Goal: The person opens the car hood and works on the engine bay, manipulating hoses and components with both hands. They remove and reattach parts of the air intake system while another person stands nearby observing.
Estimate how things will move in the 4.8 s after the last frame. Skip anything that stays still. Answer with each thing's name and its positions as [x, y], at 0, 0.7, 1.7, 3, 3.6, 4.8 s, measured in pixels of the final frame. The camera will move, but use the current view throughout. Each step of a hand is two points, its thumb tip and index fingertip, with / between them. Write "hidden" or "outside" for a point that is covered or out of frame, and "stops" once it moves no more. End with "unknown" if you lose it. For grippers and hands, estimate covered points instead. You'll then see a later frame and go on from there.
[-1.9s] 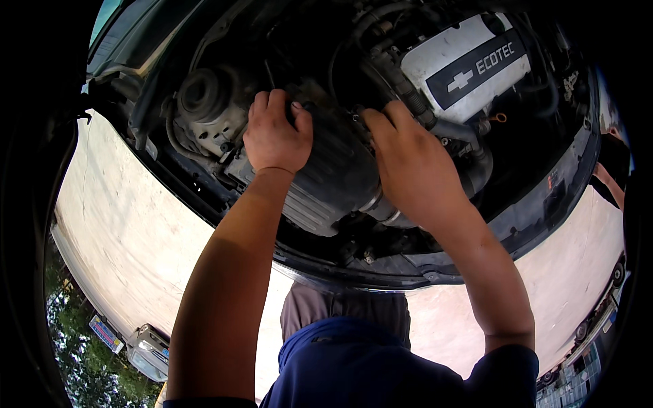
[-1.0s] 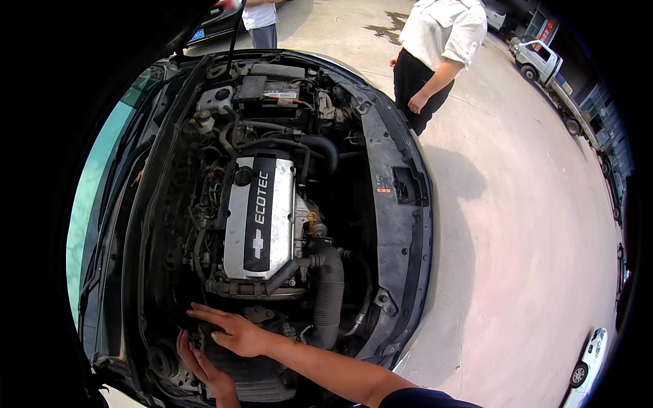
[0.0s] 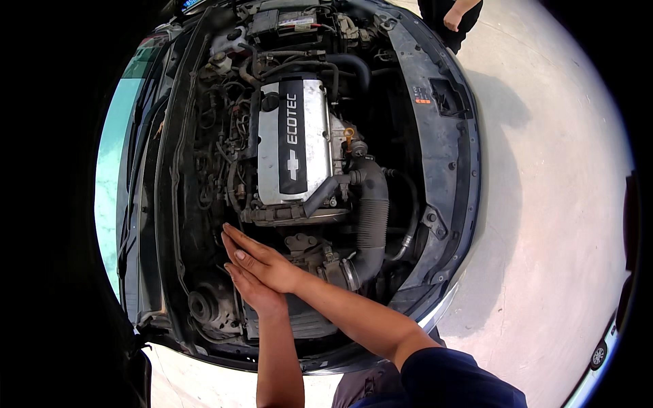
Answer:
left hand: [222, 266]/[223, 236] [220, 269]/[225, 240] [211, 263]/[219, 236] [255, 273]/[244, 264] [252, 278]/[242, 270] [253, 278]/[244, 272]
right hand: [239, 258]/[230, 227] [231, 257]/[225, 226] [238, 269]/[225, 244] [310, 262]/[303, 253] [316, 261]/[306, 255] [332, 267]/[315, 259]

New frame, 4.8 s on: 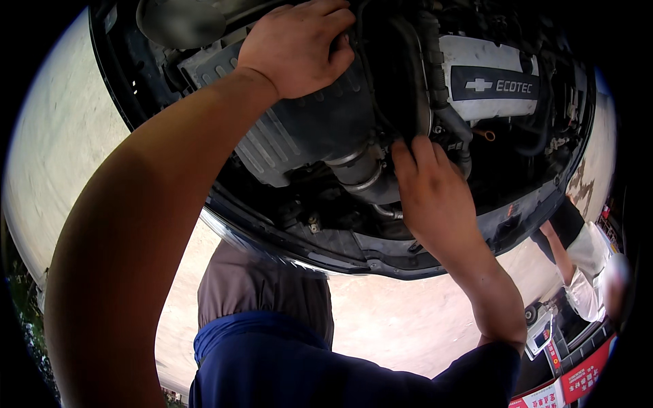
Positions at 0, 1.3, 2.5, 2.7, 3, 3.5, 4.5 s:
black-handled socket screwdriver: [394, 145] [390, 151] [417, 155] [399, 156] [419, 155] [410, 152] [411, 154]
left hand: [342, 41]/[348, 24] [343, 40]/[338, 32] [354, 42]/[343, 32] [355, 43]/[344, 32] [358, 45]/[346, 33] [355, 45]/[344, 32] [348, 43]/[342, 34]
right hand: [397, 171]/[403, 145] [414, 176]/[406, 160] [406, 157]/[416, 150] [404, 163]/[418, 155] [411, 159]/[418, 160] [403, 161]/[417, 162] [402, 156]/[404, 149]

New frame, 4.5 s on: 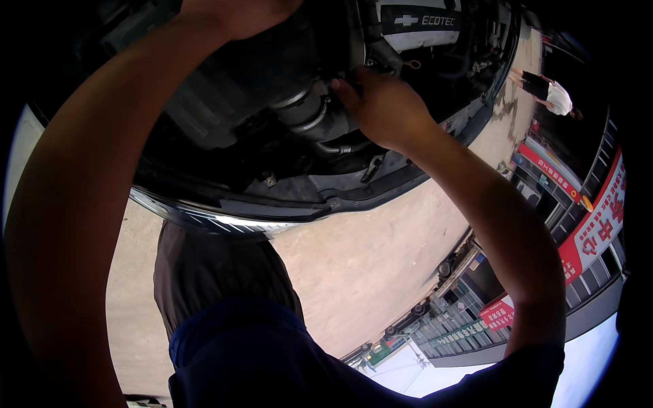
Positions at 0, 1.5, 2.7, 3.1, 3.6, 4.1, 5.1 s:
black-handled socket screwdriver: [349, 82] [342, 79] [370, 67] outside outside hidden hidden
left hand: outside outside outside [145, 7]/outside [147, 13]/outside [134, 15]/outside [167, 13]/outside
right hand: [340, 85]/[340, 78] [337, 84]/[359, 84] [375, 73]/[373, 61] outside outside [149, 20]/outside unknown

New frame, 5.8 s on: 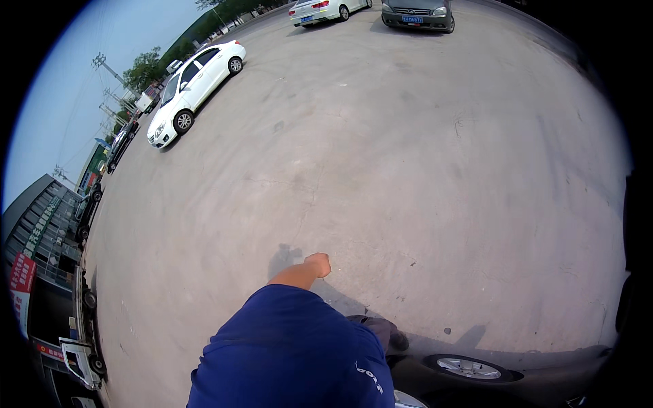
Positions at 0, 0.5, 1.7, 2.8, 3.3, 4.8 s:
left hand: [326, 267]/[326, 265] [355, 286]/[353, 283] outside outside stops

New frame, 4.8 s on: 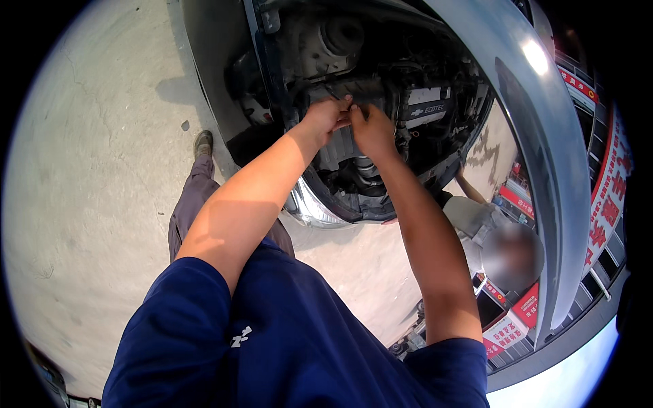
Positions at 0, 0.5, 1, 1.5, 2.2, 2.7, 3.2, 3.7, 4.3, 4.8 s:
black-handled socket screwdriver: [356, 110] [364, 192] [356, 180] [356, 177] [362, 174] [359, 173] stops
left hand: [350, 95]/[350, 101] [364, 191]/[361, 193] [355, 172]/[344, 158] [352, 168]/[338, 153] [353, 159]/[345, 154] stops
right hand: [353, 105]/[359, 109] [371, 205]/[375, 194] [359, 190]/[364, 176] [358, 187]/[362, 173] [366, 178]/[367, 180] [366, 174]/[365, 179] [364, 174]/[366, 176] [363, 173]/[365, 172] [356, 179]/[363, 175] [364, 169]/[363, 173]

